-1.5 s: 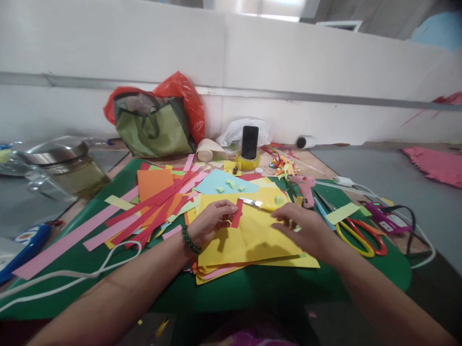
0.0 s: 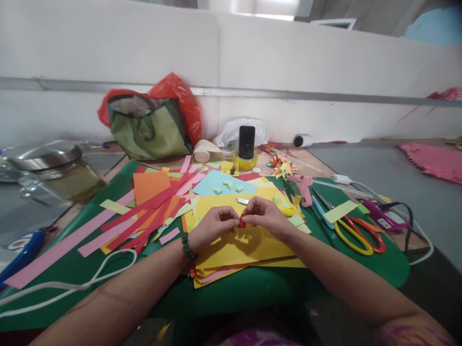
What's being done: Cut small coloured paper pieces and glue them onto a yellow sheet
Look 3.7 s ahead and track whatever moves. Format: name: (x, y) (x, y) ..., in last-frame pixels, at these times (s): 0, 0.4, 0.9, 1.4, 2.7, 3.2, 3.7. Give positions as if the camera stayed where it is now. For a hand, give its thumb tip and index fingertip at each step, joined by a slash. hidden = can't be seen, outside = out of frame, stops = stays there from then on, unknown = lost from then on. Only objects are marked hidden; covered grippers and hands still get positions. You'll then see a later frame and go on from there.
short red paper strip: (242, 222) (244, 225) (244, 225) (248, 202) (242, 198) stops
short red paper strip: hidden hidden hidden hidden (233, 221) (243, 228) (237, 228)
left hand: (245, 224)/(240, 225) (247, 225)/(242, 227) (246, 226)/(243, 229) (184, 204)/(175, 206) (239, 219)/(230, 224) (240, 228)/(235, 235) (233, 230)/(227, 235)
right hand: (240, 221)/(249, 212) (242, 220)/(250, 213) (243, 222)/(251, 214) (245, 200)/(250, 192) (253, 222)/(250, 221) (296, 191)/(300, 193) unknown

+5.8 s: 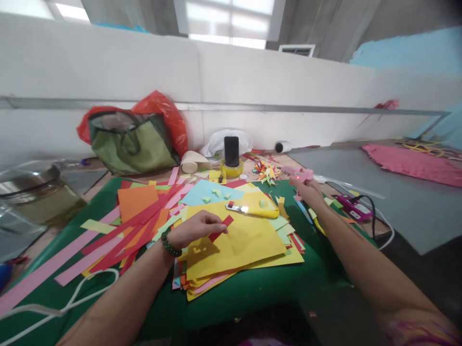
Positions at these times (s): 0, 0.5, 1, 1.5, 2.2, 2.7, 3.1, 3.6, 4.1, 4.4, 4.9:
pink glue gun: (300, 176) (289, 189) stops
short red paper strip: (222, 228) (216, 211) (221, 215) (227, 215) (228, 217) (231, 221) (232, 222) (242, 199) (235, 202) stops
short light green paper strip: hidden hidden hidden hidden hidden hidden hidden hidden hidden (186, 216) (230, 241)
left hand: (229, 228)/(224, 237) (223, 211)/(224, 214) (229, 218)/(224, 225) (230, 217)/(227, 225) (229, 219)/(230, 225) (230, 221)/(233, 227) (229, 221)/(234, 223) (174, 218)/(171, 221) (168, 215)/(166, 219) (193, 209)/(191, 210) (227, 237)/(225, 242)
right hand: (291, 178)/(295, 192) (288, 201)/(297, 209) (228, 225)/(224, 226) (225, 217)/(233, 221) (226, 216)/(234, 216) (228, 217)/(232, 218) (229, 216)/(234, 218) (242, 197)/(244, 198) (250, 193)/(247, 191) (250, 206)/(249, 209) (282, 197)/(290, 202)

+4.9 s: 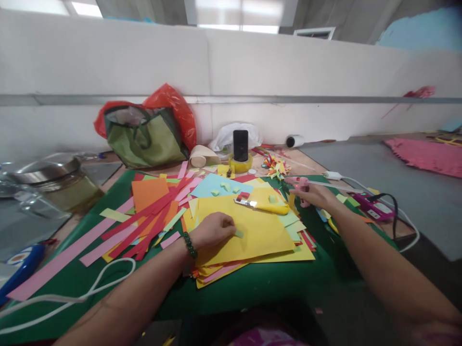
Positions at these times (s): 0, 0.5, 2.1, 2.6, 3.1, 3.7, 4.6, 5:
pink glue gun: (300, 184) hidden (312, 161) (298, 180) stops
short light green paper strip: (238, 234) (237, 230) (236, 223) (226, 213) (233, 215) (235, 210) (238, 214) (238, 217)
left hand: (235, 230)/(234, 235) (229, 229)/(230, 233) (237, 226)/(231, 226) (228, 206)/(222, 210) (232, 211)/(227, 215) (234, 214)/(234, 219) (232, 219)/(237, 224) (233, 219)/(239, 224)

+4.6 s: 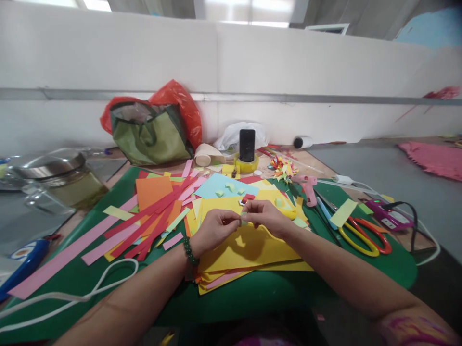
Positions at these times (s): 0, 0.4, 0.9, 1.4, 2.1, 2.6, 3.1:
short light green paper strip: (243, 218) (243, 221) (257, 192) hidden hidden hidden hidden
left hand: (238, 223)/(242, 228) (238, 223)/(244, 228) (186, 214)/(178, 213) (176, 219)/(179, 218) (165, 199)/(164, 199) (157, 197)/(153, 200) (155, 209)/(157, 205)
right hand: (241, 219)/(245, 217) (240, 219)/(245, 219) (256, 192)/(258, 194) (268, 191)/(260, 186) (267, 188)/(264, 186) (262, 193)/(260, 193) (261, 197)/(258, 196)

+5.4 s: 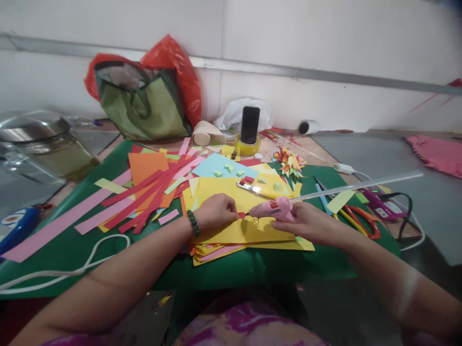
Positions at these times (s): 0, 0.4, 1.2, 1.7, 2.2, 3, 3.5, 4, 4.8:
pink glue gun: (275, 209) (272, 209) (270, 207) (330, 162) (304, 175) (307, 180) stops
short red paper strip: (240, 215) (240, 216) (239, 215) (239, 214) (233, 196) (235, 193) (239, 194) (240, 194) (242, 198)
left hand: (239, 216)/(234, 218) (238, 216)/(234, 218) (239, 216)/(234, 218) (245, 213)/(235, 216) (238, 197)/(230, 196) (237, 191)/(228, 194) (242, 197)/(235, 197) (244, 197)/(237, 198) (247, 201)/(239, 202)
right hand: (271, 221)/(283, 227) (267, 221)/(281, 228) (267, 219)/(280, 227) (307, 169)/(309, 182) (298, 177)/(307, 195) (239, 202)/(236, 206) (238, 193)/(245, 198) (239, 192)/(245, 195) (240, 197)/(242, 196)

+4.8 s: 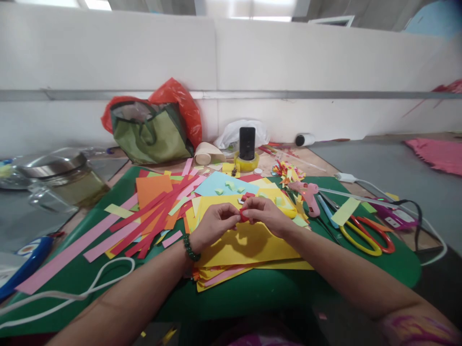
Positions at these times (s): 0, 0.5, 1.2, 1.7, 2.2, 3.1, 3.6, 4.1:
short red paper strip: (244, 216) (266, 183) (255, 199) stops
short red paper strip: hidden hidden hidden hidden hidden (236, 217) (245, 235) (242, 237)
left hand: (248, 220)/(241, 220) (202, 183)/(200, 181) (153, 198)/(152, 198) (157, 206)/(153, 205) unknown
right hand: (241, 215)/(244, 214) (266, 182)/(267, 183) (264, 196)/(265, 197) (263, 192)/(261, 185) (266, 186)/(260, 182) (258, 222)/(256, 221) (302, 200)/(312, 207) unknown

